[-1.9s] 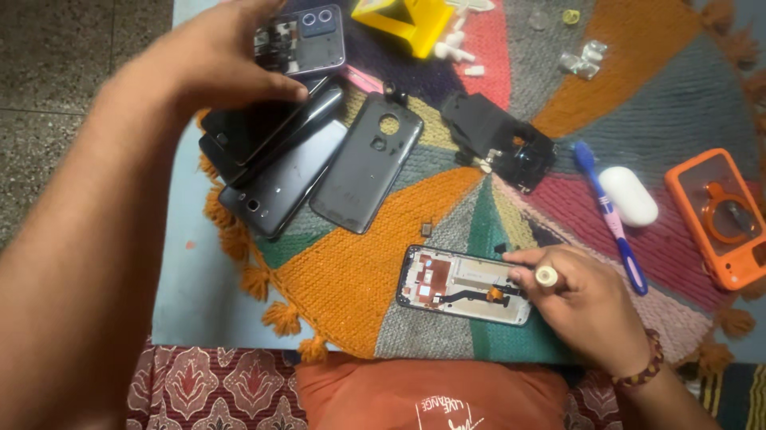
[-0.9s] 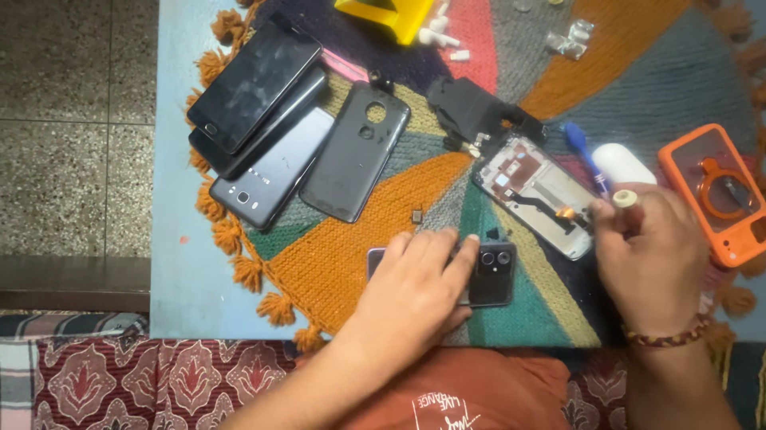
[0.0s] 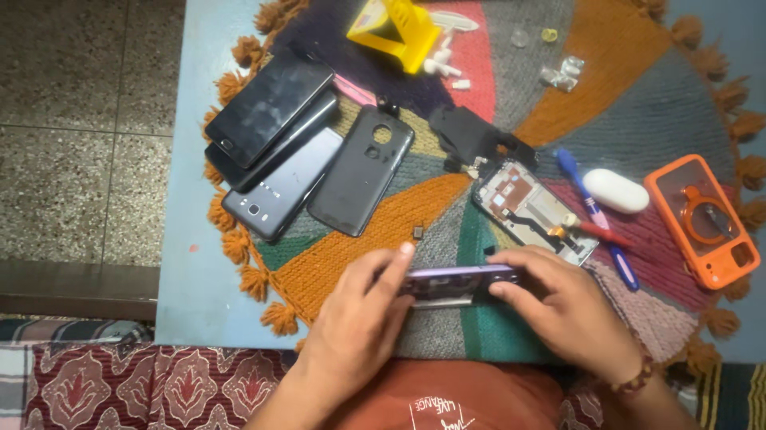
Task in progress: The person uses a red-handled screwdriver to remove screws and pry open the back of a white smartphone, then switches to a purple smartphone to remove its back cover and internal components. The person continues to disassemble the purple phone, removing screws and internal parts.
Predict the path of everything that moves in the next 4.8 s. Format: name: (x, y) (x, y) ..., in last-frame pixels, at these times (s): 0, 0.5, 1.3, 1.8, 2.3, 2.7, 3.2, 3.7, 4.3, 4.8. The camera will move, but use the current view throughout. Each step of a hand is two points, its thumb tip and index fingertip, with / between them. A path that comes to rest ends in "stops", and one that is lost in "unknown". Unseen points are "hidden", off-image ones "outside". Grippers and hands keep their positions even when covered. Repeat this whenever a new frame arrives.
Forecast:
purple smartphone body with screen: (452, 284) (462, 284) (476, 329) (479, 331) (468, 334) (462, 330) (443, 328) (484, 370) (484, 335) (503, 342)
purple phone back frame: (455, 279) (462, 285) (500, 347) (503, 347) (498, 348) (487, 349) (472, 333) (527, 381) (487, 331) (509, 342)
left hand: (410, 306)/(407, 244) (435, 310)/(443, 279) (485, 305)/(501, 288) (486, 313)/(500, 294) (473, 318)/(484, 305) (465, 305)/(478, 290) (436, 323)/(431, 284) (453, 412)/(498, 336) (417, 367)/(486, 332) (433, 382)/(503, 358)
right hand: (494, 289)/(493, 261) (516, 282)/(511, 259) (516, 319)/(570, 321) (520, 320)/(571, 335) (509, 322)/(560, 335) (489, 337)/(525, 349) (468, 392)/(476, 371) (557, 363)/(586, 357) (512, 333)/(567, 301) (545, 344)/(610, 309)

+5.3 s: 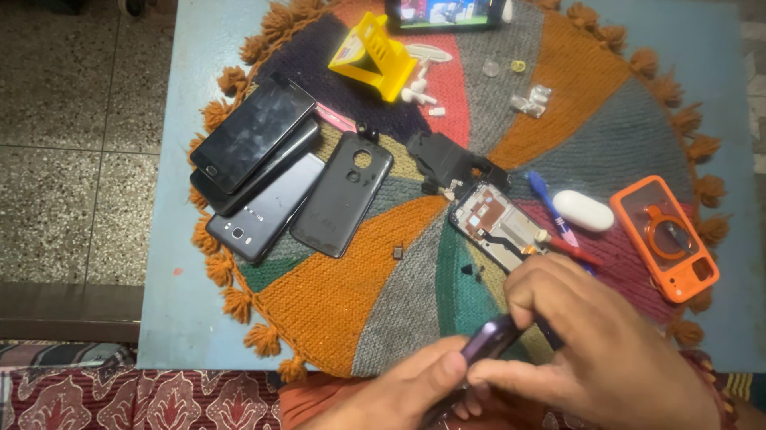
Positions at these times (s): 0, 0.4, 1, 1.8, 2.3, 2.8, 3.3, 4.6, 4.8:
purple smartphone body with screen: (473, 361) (470, 361) (442, 361) (476, 300) (463, 304) (418, 287) (383, 297) (460, 362) (463, 365)
purple phone back frame: (476, 355) (474, 355) (440, 358) (486, 297) (470, 298) (416, 284) (383, 297) (460, 359) (465, 363)
left hand: (454, 357)/(487, 382) (458, 348)/(478, 390) (441, 298)/(485, 338) (463, 272)/(485, 298) (442, 262)/(469, 277) (414, 260)/(433, 253) (278, 355)/(370, 239) (405, 383)/(480, 379) (404, 397)/(480, 381)
right hand: (483, 373)/(528, 319) (494, 349)/(529, 318) (487, 325)/(492, 278) outside/(454, 386) (442, 426)/(453, 416) (440, 423)/(435, 409) (458, 325)/(441, 289) (503, 336)/(529, 312) (506, 339)/(533, 316)

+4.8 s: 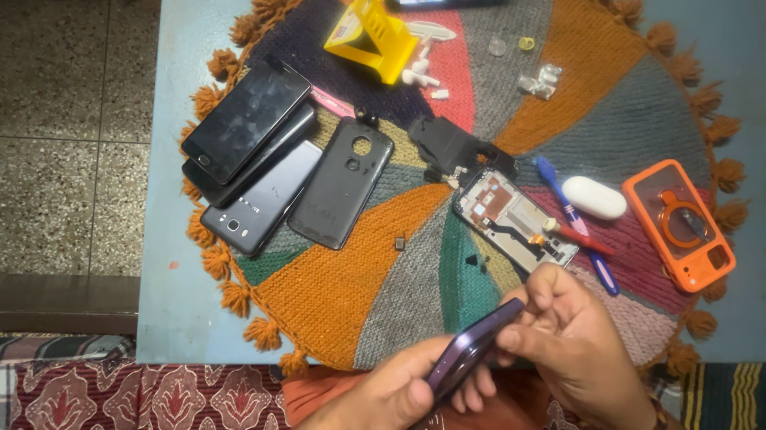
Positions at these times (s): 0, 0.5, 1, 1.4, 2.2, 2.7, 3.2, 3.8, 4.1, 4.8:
purple smartphone body with screen: (467, 355) (484, 377) (484, 372) (455, 351) (460, 336) (449, 305) (445, 292) (464, 272) (465, 265) (436, 294)
purple phone back frame: (469, 352) (502, 388) (495, 378) (456, 351) (497, 355) (547, 346) (612, 153) (579, 163) stops
left hand: (407, 389)/(484, 371) (442, 426)/(488, 359) (436, 415)/(488, 361) (429, 323)/(486, 354) (418, 293)/(501, 340) (402, 261)/(491, 281) (403, 263)/(468, 258) (486, 260)/(450, 234) (474, 257)/(449, 227) (410, 347)/(329, 252)
right hand: (511, 328)/(538, 305) (527, 372)/(575, 313) (522, 378)/(582, 330) (485, 340)/(509, 280) (537, 336)/(526, 270) (589, 319)/(616, 243) (654, 183)/(656, 171) (631, 188)/(671, 163) (542, 318)/(548, 265) (496, 316)/(490, 306)

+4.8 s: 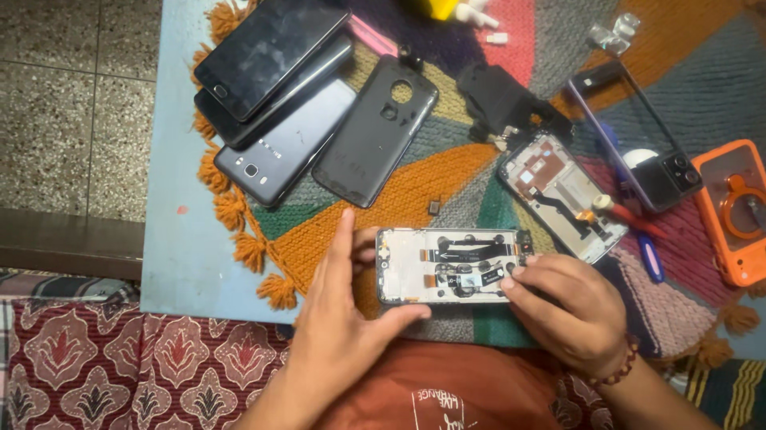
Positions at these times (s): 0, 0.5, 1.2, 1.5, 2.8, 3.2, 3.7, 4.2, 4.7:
purple smartphone body with screen: (452, 265) (459, 262) (456, 264) (456, 263) (426, 261) stops
left hand: (420, 316)/(344, 212) (409, 313)/(401, 248) (428, 295)/(424, 270) (434, 296)/(428, 269) (414, 305)/(416, 256) (416, 303)/(418, 249) (415, 304)/(420, 246) (416, 302)/(419, 249) (415, 303)/(415, 250)
right hand: (511, 293)/(508, 282) (503, 310)/(511, 284) (529, 290)/(537, 277) (531, 278)/(541, 259) (476, 317)/(478, 253) (481, 302)/(482, 258) (481, 303)/(486, 265) (556, 427)/(537, 381) outside/(530, 389)

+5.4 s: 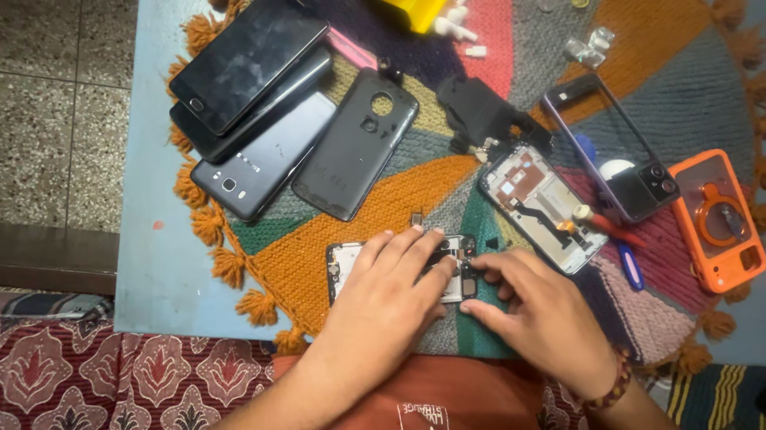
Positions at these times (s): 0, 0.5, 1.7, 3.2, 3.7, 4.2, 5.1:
red-handled screwdriver: (612, 228) (612, 228) (612, 228) (612, 228) (612, 228) (613, 230) (615, 374)
right hand: (467, 309)/(475, 260) (488, 295)/(493, 252) (476, 250)/(482, 241) (586, 295)/(590, 265) (662, 270)/(677, 254) (618, 265)/(640, 251) (568, 337)/(584, 336)

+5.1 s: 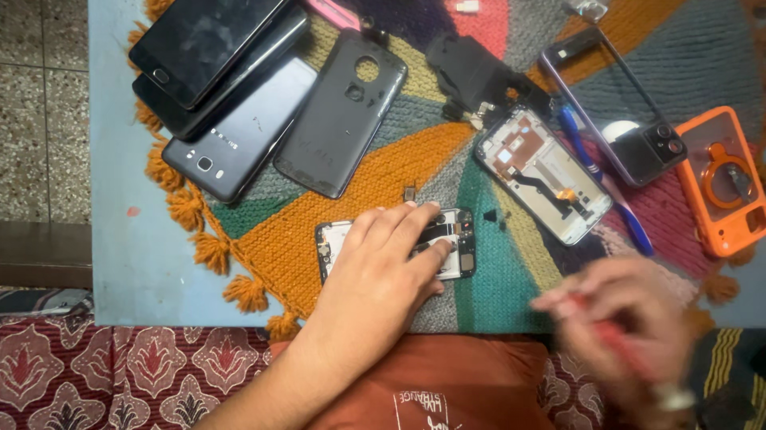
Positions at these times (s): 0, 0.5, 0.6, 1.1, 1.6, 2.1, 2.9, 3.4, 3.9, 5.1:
red-handled screwdriver: (620, 344) (519, 346) (519, 346) (488, 349) (565, 309) (576, 272) (564, 278) (565, 264) (557, 263) (503, 309)
left hand: (437, 290)/(447, 242) (439, 290)/(448, 241) (439, 291)/(448, 242) (438, 287)/(444, 238) (436, 287)/(444, 235) (430, 283)/(450, 242) (431, 284)/(441, 254) (430, 293)/(442, 255) (431, 293)/(441, 262) (430, 294)/(437, 260)
right hand: (568, 309)/(584, 307) (477, 308)/(499, 314) (478, 310)/(501, 316) (465, 316)/(472, 320) (512, 282)/(531, 282) (534, 257)/(555, 237) (516, 256)/(539, 249) (517, 250)/(536, 242) (510, 256)/(524, 246) (468, 286)/(475, 280)

